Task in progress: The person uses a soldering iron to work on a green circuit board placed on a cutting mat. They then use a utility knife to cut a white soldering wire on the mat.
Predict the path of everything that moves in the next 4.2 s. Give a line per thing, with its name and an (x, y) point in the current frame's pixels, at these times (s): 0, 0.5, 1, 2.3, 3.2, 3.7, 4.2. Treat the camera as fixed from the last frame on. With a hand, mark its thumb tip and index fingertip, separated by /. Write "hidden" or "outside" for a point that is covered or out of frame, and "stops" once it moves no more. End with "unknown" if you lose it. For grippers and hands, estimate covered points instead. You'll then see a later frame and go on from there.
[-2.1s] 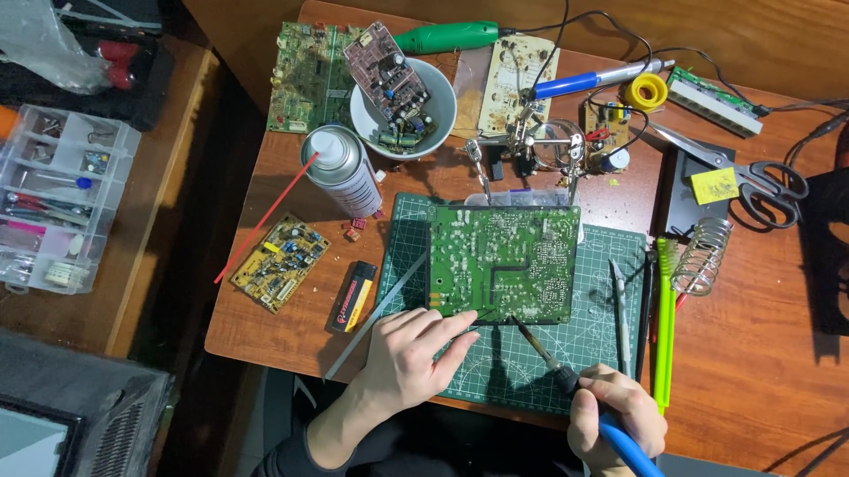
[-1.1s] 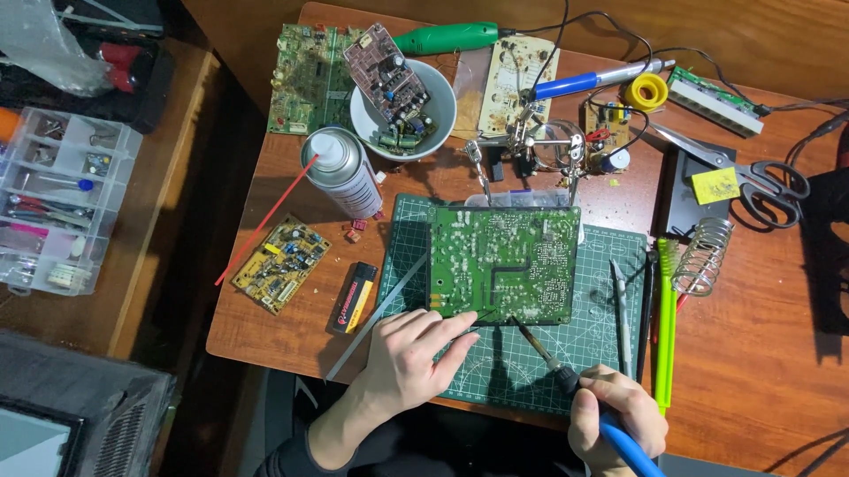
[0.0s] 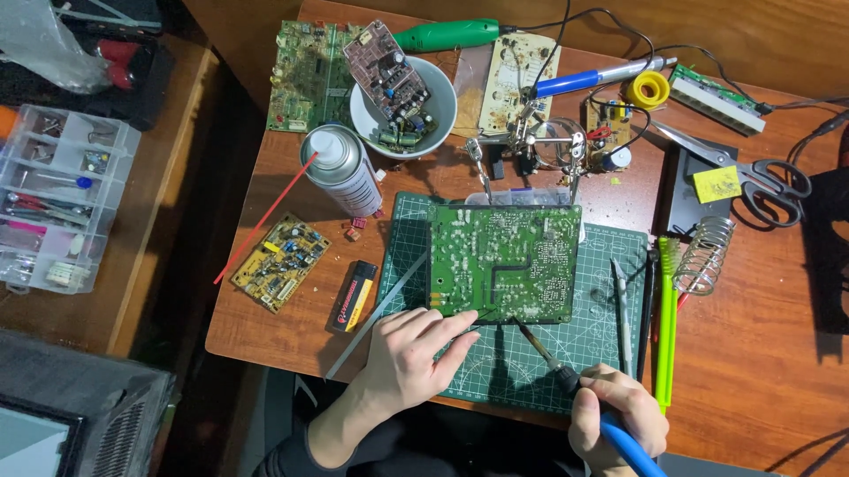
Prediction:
right hand: (588, 388)/(587, 387) (588, 390)/(588, 387) (590, 389)/(589, 388) (589, 387)/(589, 389) (605, 394)/(601, 397) (600, 389)/(597, 391) (599, 389)/(596, 393)

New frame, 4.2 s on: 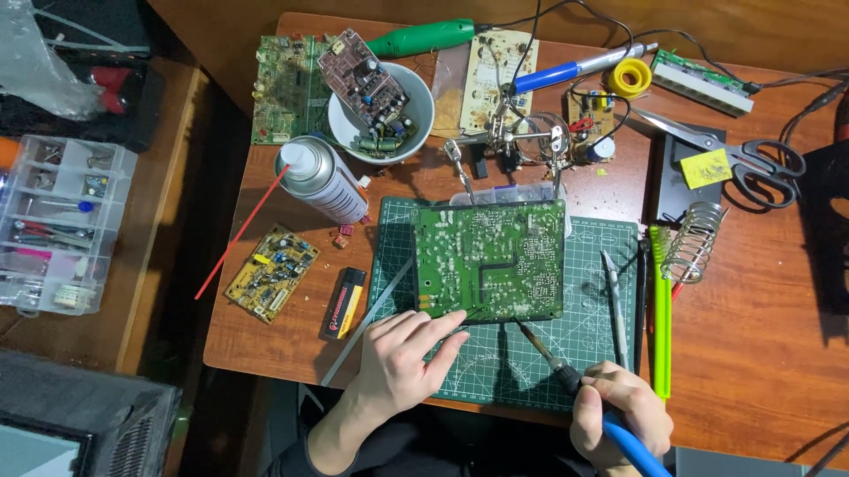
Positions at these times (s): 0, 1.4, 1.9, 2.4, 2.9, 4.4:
blue-handled soldering iron with black collar: (588, 396) (589, 394) (584, 393) (584, 396) (586, 411) (616, 400)
left hand: (465, 333)/(464, 314) (464, 332)/(462, 315) (464, 332)/(462, 315) (464, 335)/(462, 315) (461, 334)/(461, 314) (445, 330)/(449, 311)
right hand: (590, 384)/(588, 388) (594, 386)/(592, 385) (584, 383)/(586, 383) (586, 388)/(586, 386) (584, 406)/(583, 414) (630, 391)/(620, 391)

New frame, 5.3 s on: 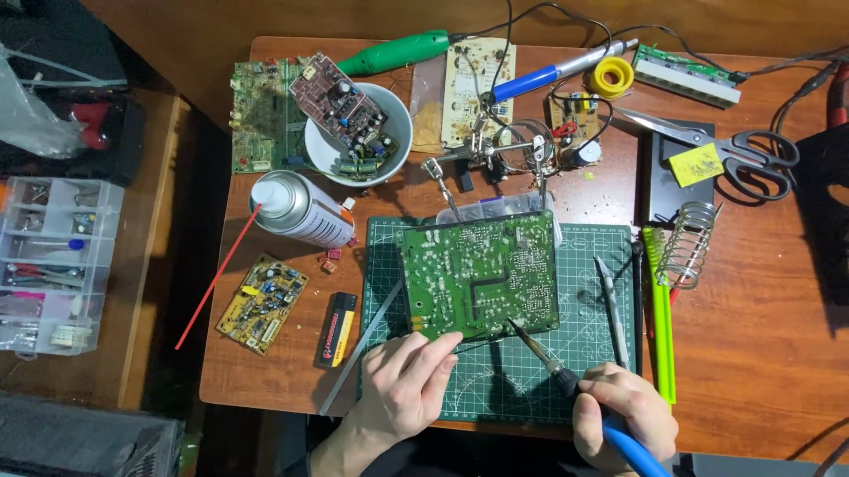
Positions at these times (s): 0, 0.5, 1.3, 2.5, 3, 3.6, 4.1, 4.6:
blue-handled soldering iron with black collar: (584, 397) (585, 400) (593, 401) (603, 394) (600, 388) (608, 392) stops
right hand: (586, 394)/(583, 389) (591, 399)/(590, 393) (603, 398)/(600, 395) (613, 386)/(608, 387) (609, 370)/(612, 396) (617, 375)/(615, 393) (614, 376)/(613, 393) (611, 377)/(609, 389)

